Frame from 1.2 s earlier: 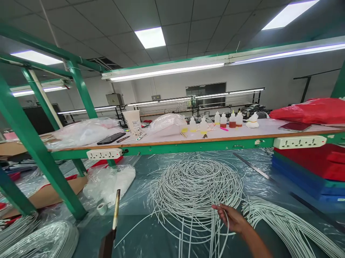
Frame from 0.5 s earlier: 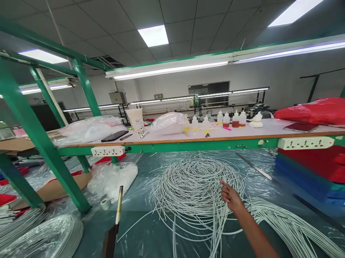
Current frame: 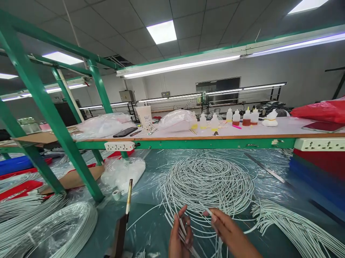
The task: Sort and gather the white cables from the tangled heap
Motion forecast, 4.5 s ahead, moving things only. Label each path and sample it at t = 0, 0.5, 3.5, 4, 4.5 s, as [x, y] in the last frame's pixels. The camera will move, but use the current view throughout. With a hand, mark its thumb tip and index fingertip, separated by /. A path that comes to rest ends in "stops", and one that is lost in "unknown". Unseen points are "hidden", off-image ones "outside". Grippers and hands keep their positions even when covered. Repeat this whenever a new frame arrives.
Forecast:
bunch of white cables: [184, 232] [176, 228] [218, 229] [199, 239] [199, 231]
left hand: [177, 212]/[185, 206] [182, 222]/[188, 218] unknown
right hand: [213, 212]/[205, 213] [193, 228]/[192, 247] [211, 196]/[217, 215] [193, 235]/[191, 242] [187, 224]/[195, 239]

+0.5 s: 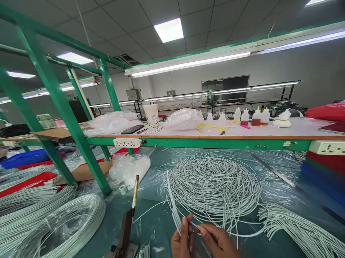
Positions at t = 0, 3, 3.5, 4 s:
bunch of white cables: [181, 224] [224, 228] [204, 236] [205, 228]
right hand: [199, 225]/[198, 243] [217, 195]/[223, 214] [198, 232]/[196, 239] [193, 221]/[201, 236]

